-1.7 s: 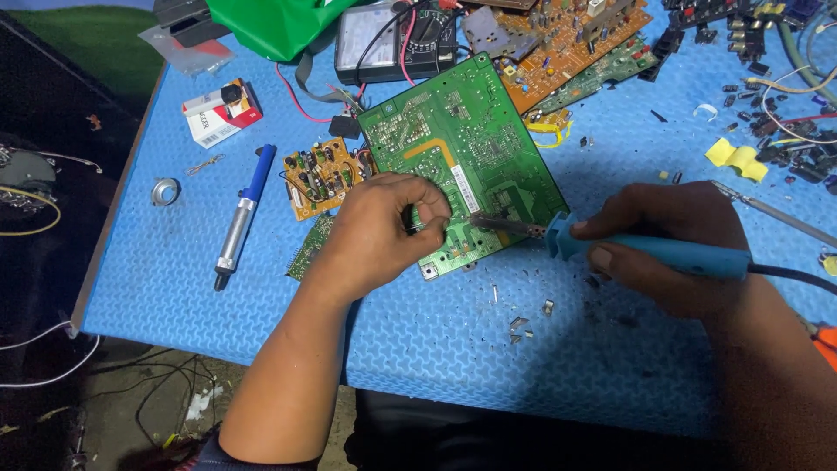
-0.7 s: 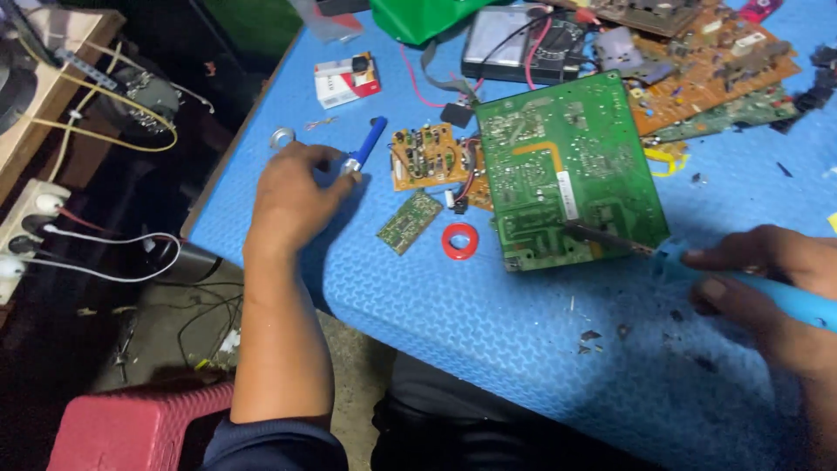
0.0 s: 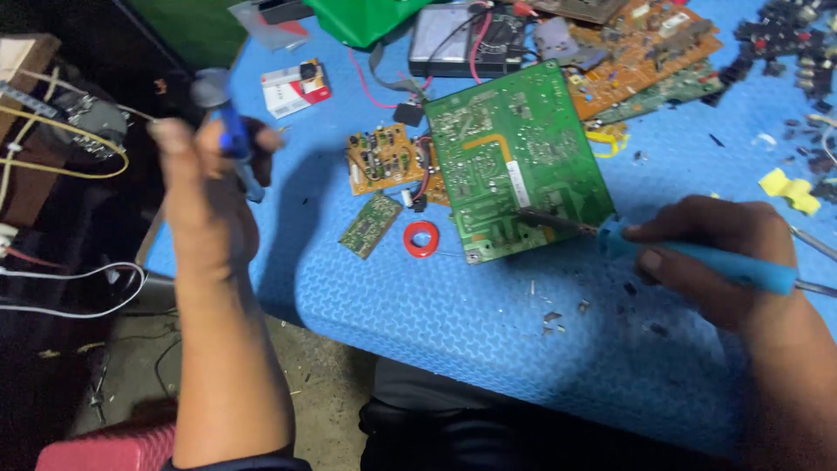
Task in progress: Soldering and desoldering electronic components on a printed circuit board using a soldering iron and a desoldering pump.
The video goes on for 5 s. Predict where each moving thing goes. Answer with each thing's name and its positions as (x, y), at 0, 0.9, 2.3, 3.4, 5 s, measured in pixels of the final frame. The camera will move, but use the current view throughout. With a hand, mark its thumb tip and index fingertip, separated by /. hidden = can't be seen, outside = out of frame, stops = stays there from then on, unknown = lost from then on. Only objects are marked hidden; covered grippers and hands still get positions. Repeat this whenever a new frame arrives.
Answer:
light blue soldering iron: (651, 249) (652, 249) (650, 248) (671, 232) (651, 239)
blue and silver desoldering pump: (238, 147) (254, 153) (466, 140) (408, 145) (387, 153)
left hand: (176, 132)/(257, 132) (214, 139)/(253, 152) (472, 130)/(474, 111) (379, 125)/(394, 102) (261, 126)/(366, 173)
right hand: (643, 255)/(637, 235) (642, 255)/(632, 237) (638, 254)/(631, 236) (665, 232)/(662, 218) (645, 239)/(634, 225)

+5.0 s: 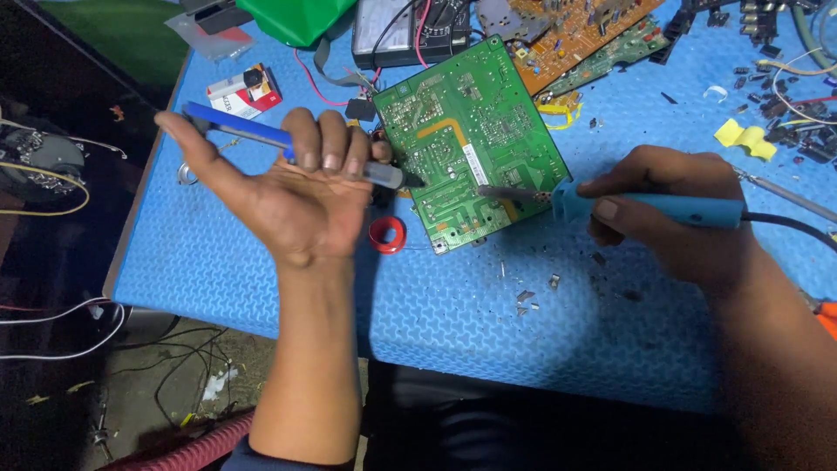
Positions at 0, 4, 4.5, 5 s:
light blue soldering iron: (607, 205) (562, 177) (645, 193) (677, 218)
blue and silver desoldering pump: (307, 152) hidden hidden (405, 94)
right hand: (601, 207)/(590, 194) (536, 203)/(533, 142) (635, 206)/(628, 187) (671, 222)/(656, 206)

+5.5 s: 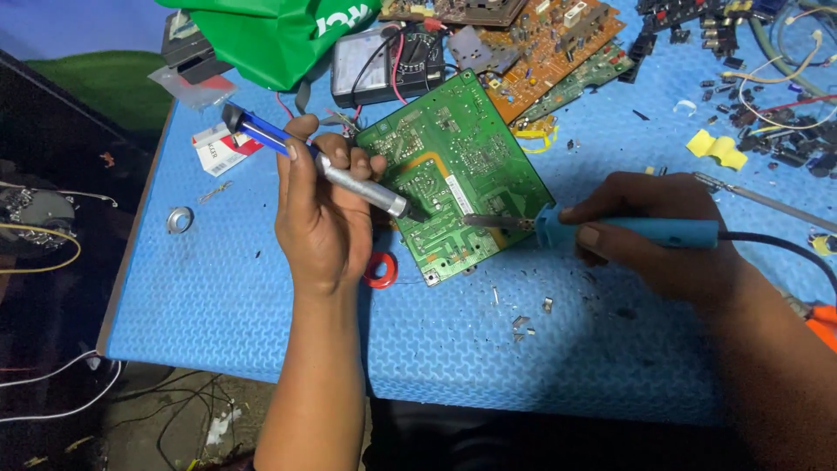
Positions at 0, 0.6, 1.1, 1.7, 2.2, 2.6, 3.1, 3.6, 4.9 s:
light blue soldering iron: (586, 229) (587, 231) (588, 230) (589, 232) (592, 230) (593, 229) (600, 230) (584, 234) (567, 238)
blue and silver desoldering pump: (327, 167) (314, 190) (321, 185) (288, 205) (288, 208) (288, 210) (292, 200) (325, 191) (330, 186)
left hand: (293, 148)/(312, 125) (209, 169)/(308, 198) (286, 151)/(320, 143) (202, 167)/(271, 215) (211, 170)/(270, 199) (212, 172)/(267, 200) (217, 180)/(261, 186) (290, 163)/(299, 175) (301, 159)/(314, 168)
right hand: (582, 232)/(569, 222) (579, 234)/(567, 224) (585, 235)/(573, 223) (585, 236)/(574, 223) (588, 235)/(577, 220) (588, 234)/(578, 218) (615, 233)/(596, 216) (595, 240)/(581, 219) (577, 244)/(566, 224)

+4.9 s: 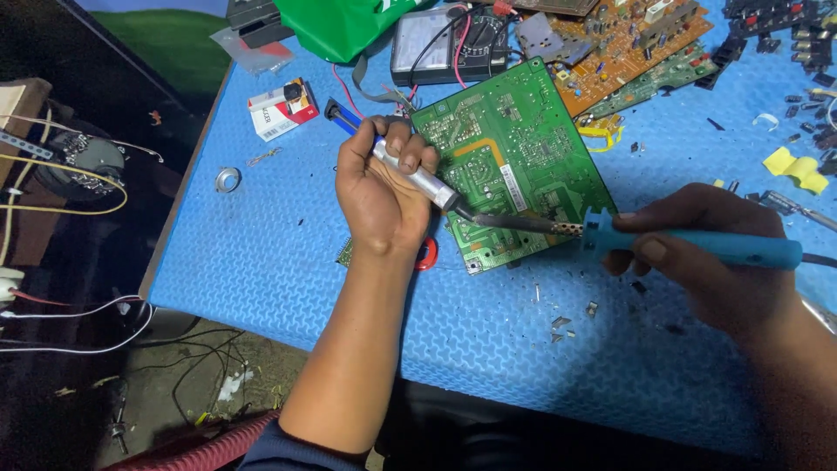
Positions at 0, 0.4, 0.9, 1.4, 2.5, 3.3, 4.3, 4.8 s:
light blue soldering iron: (632, 238) (693, 220) (697, 218) (695, 217) (658, 234) (636, 240) (635, 237) (706, 200)
blue and silver desoldering pump: (392, 157) (368, 153) (365, 168) (357, 175) (374, 164) (394, 163) (390, 157) (379, 145)
left hand: (368, 125)/(379, 136) (293, 125)/(351, 131) (290, 121)/(345, 170) (291, 128)/(337, 158) (336, 123)/(346, 140) (365, 121)/(370, 140) (354, 117)/(367, 137) (334, 107)/(364, 72)
right hand: (643, 246)/(633, 223) (718, 220)/(689, 198) (725, 221)/(697, 195) (722, 217)/(694, 195) (671, 236)/(651, 213) (648, 241)/(634, 219) (647, 240)/(636, 217) (734, 204)/(712, 181)

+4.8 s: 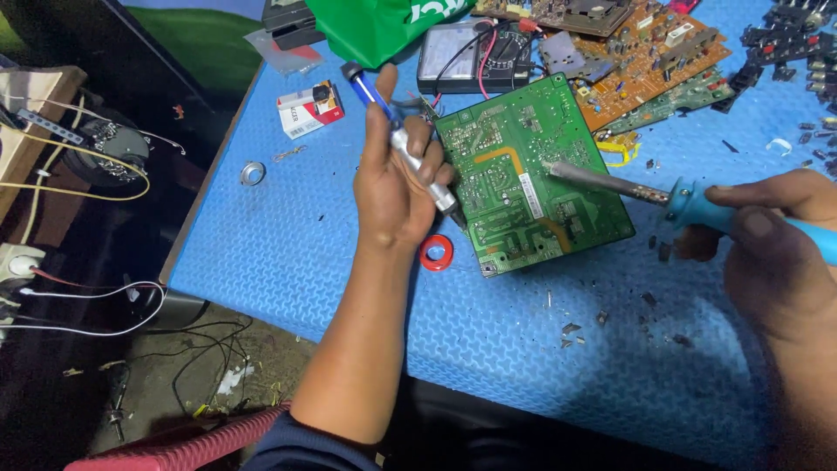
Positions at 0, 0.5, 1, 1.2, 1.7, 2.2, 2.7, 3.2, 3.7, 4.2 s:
light blue soldering iron: (717, 215) (723, 213) (731, 208) (744, 204) outside outside outside (663, 24) stops
blue and silver desoldering pump: (404, 147) (381, 167) (383, 169) (384, 174) (391, 146) (409, 135) (402, 135) (406, 136) (410, 132) (467, 142)
left hand: (366, 109)/(395, 77) (327, 121)/(370, 175) (305, 125)/(368, 177) (323, 131)/(366, 171) (373, 139)/(379, 126) (401, 119)/(406, 105) (397, 117)/(404, 106) (402, 119)/(409, 103) (406, 114)/(413, 97) (465, 122)/(477, 111)
right hand: (744, 220)/(723, 198) (746, 216)/(725, 194) (754, 212)/(734, 189) (770, 210)/(747, 187) outside outside outside (705, 32)/(675, 53) (667, 64)/(634, 98) (523, 225)/(506, 245)

